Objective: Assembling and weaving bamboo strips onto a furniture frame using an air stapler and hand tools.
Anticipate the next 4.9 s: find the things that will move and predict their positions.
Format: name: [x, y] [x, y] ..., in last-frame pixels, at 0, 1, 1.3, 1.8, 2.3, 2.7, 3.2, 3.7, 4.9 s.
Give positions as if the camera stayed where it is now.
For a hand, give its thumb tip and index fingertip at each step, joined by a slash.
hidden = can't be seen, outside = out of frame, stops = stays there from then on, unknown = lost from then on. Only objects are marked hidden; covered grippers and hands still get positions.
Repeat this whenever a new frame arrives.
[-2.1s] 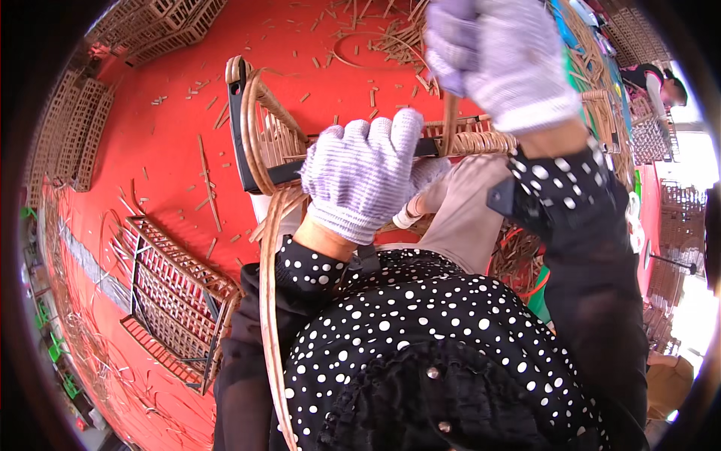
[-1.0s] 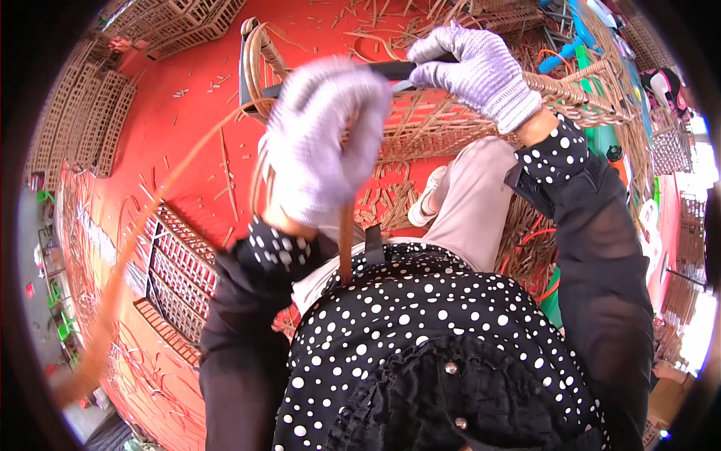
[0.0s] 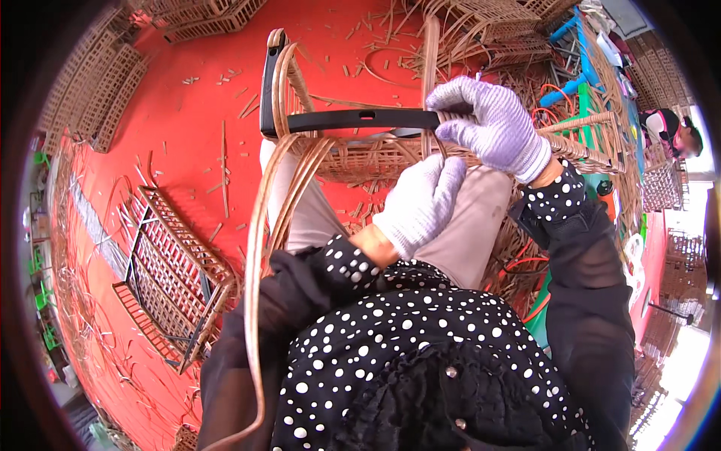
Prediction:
woven wicker furniture frame: [422, 149] [437, 151] [420, 150] [413, 152] [421, 156] [417, 154] [423, 150] [429, 146] [495, 167]
tan bamboo strip: [430, 79] [422, 74] [403, 78] [419, 150] [413, 119] [377, 115] [388, 124] [412, 162] [390, 114]
left hand: [456, 175]/[451, 169] [452, 199]/[450, 181] [428, 168]/[403, 122] [450, 174]/[436, 189] [421, 96]/[399, 89] [402, 194]/[390, 170] [423, 167]/[399, 131] [404, 180]/[412, 163] [400, 152]/[390, 156]
right hand: [441, 129]/[435, 102] [433, 135]/[437, 111] [433, 135]/[434, 112] [433, 138]/[432, 111] [424, 153]/[431, 115] [421, 146]/[421, 122] [426, 146]/[424, 118] [403, 157]/[427, 135] [618, 228]/[617, 228]

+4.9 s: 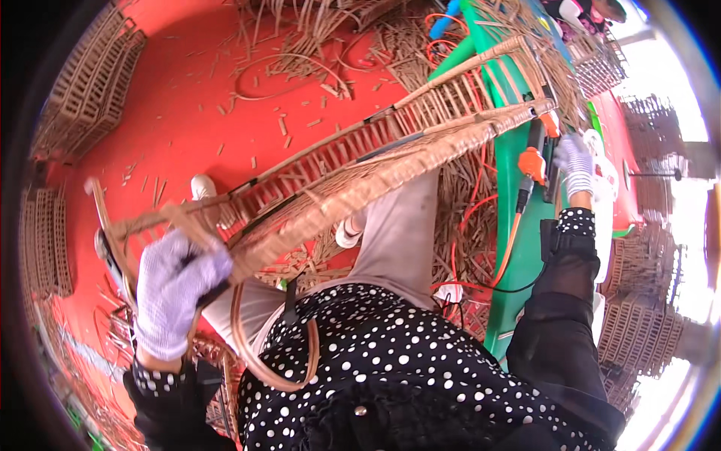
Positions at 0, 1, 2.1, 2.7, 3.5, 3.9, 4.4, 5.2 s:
woven wicker furniture frame: [344, 186] [267, 241] [261, 211] [256, 222] [345, 155] [353, 157] [236, 226] [194, 235]
orange air stapler: [539, 144] [587, 158] [464, 212] [514, 218] [539, 148] stops
red-handled shears: hidden hidden hidden hidden [551, 242] [551, 242] [560, 180] [267, 128]
tan bamboo strip: [189, 225] [197, 202] [213, 175] [196, 179] [208, 219] [190, 217] [161, 214] [133, 186]
left hand: [217, 261]/[218, 262] [229, 244]/[229, 246] [243, 230]/[234, 232] [215, 204]/[215, 219] [190, 275]/[201, 225] [192, 270]/[198, 226] [150, 213]/[176, 198] [138, 211]/[141, 173]
right hand: [563, 136]/[562, 135] [598, 215]/[588, 173] [459, 315]/[432, 261] [505, 308]/[503, 244] [571, 148]/[564, 150] [542, 256]/[568, 223] [548, 182]/[566, 142] [342, 151]/[323, 89]

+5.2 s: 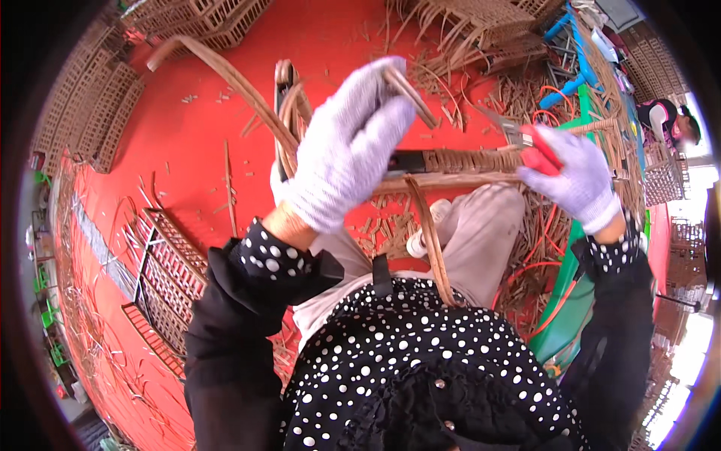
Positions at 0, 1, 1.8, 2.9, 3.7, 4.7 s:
woven wicker furniture frame: [445, 167] [471, 177] [454, 191] [456, 182] [460, 202] [448, 181]
tan bamboo strip: [433, 242] [426, 266] [489, 95] [516, 91] [449, 187] [392, 140]
left hand: [406, 116]/[418, 95] [379, 182]/[379, 145] [434, 212]/[403, 168] [444, 193]/[408, 156] [433, 214]/[429, 173] [400, 114]/[403, 93]
right hand: [525, 177]/[530, 135] [428, 226]/[410, 218] [545, 162]/[531, 210] [548, 119]/[565, 185] [465, 51]/[492, 87] [435, 149]/[437, 126]

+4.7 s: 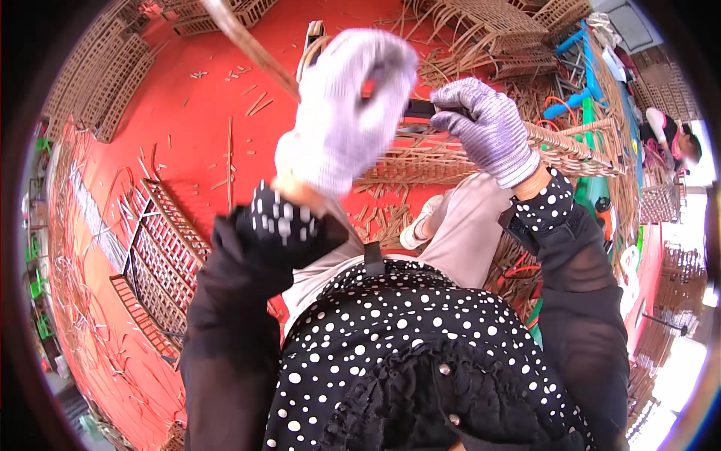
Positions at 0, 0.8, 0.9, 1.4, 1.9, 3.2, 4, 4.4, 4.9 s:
woven wicker furniture frame: [445, 152] [457, 153] [455, 155] [442, 162] [456, 170] [436, 178] [431, 186] [446, 160] [487, 121]
tan bamboo strip: [394, 96] [408, 136] [409, 144] [425, 111] [410, 68] [434, 119] [429, 94] [450, 97] [414, 42]
left hand: [403, 76]/[407, 57] [441, 172]/[428, 170] [443, 168]/[432, 166] [428, 78]/[428, 62] [448, 148]/[440, 132] [442, 105]/[428, 66] [429, 146]/[419, 136] [445, 146]/[442, 137] [409, 97]/[420, 92]
right hand: [435, 121]/[438, 100] [436, 126]/[437, 104] [434, 126]/[434, 103] [430, 150]/[451, 102] [427, 146]/[435, 126] [413, 172]/[438, 152] [414, 171]/[435, 142] [435, 171]/[452, 142] [608, 201]/[612, 194]

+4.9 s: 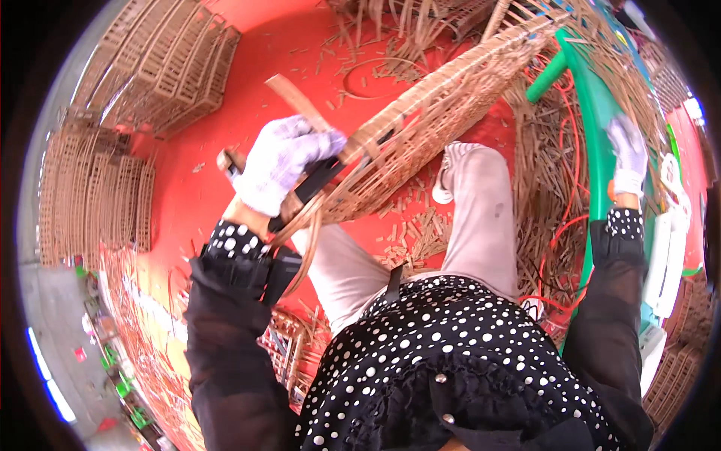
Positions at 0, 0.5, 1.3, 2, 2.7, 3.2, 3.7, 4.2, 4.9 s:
woven wicker furniture frame: [417, 130] [415, 128] [392, 136] [399, 139] [406, 139] [412, 139] [399, 137] [416, 138] [449, 127]
orange air stapler: [612, 186] [609, 155] [639, 170] [494, 247] [486, 231] [484, 228] [464, 205] [607, 182] [620, 175]
tan bamboo strip: [299, 104] [269, 135] [329, 102] [346, 98] [361, 107] [372, 101] [369, 99] [359, 97] [328, 124]
left hand: [327, 158]/[334, 145] [316, 180]/[314, 166] [354, 143]/[357, 146] [368, 151]/[369, 158] [381, 161]/[377, 169] [388, 155]/[380, 166] [384, 160]/[378, 168] [386, 145]/[377, 157] [334, 219]/[352, 185]
right hand: [613, 125]/[615, 114] [616, 158]/[623, 149] [644, 190]/[645, 168] [502, 233]/[499, 225] [511, 256]/[503, 243] [523, 257]/[509, 241] [539, 231]/[512, 214] [617, 194]/[615, 185] [643, 166]/[635, 164]

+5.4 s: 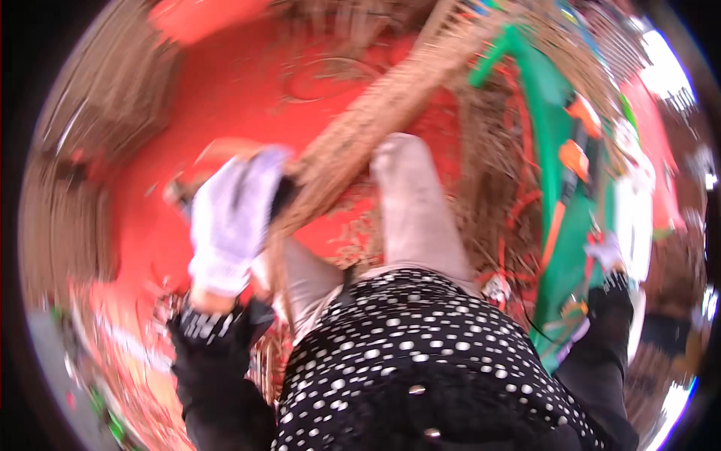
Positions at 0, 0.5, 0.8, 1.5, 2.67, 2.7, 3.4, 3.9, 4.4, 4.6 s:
woven wicker furniture frame: [360, 130] [307, 149] [302, 149] [303, 169] [288, 161] [287, 161] [298, 145] [322, 137] [293, 132] [291, 138]
red-handled shears: [594, 242] [459, 96] [362, 129] [596, 178] hidden hidden hidden hidden hidden hidden
tan bamboo strip: [231, 149] [237, 133] [247, 126] [159, 259] hidden hidden hidden hidden hidden hidden
tan bamboo strip: hidden hidden hidden [285, 292] [359, 187] [364, 183] [414, 139] outside [257, 108] [196, 97]
left hand: [265, 192]/[272, 157] [262, 153]/[271, 158] [269, 154]/[281, 156] [169, 263]/[151, 252] [206, 265]/[210, 262] [199, 277]/[208, 272] [189, 240]/[202, 245] [282, 145]/[243, 124] [264, 148]/[228, 140] [269, 146]/[236, 127]
right hand: [589, 247]/[592, 243] [482, 117]/[444, 59] [390, 128]/[338, 92] [589, 187]/[601, 169] [291, 197]/[287, 176] [292, 192]/[289, 169] [311, 137]/[306, 128] [293, 34]/[284, 73] [266, 33]/[281, 66] [246, 56]/[290, 96]

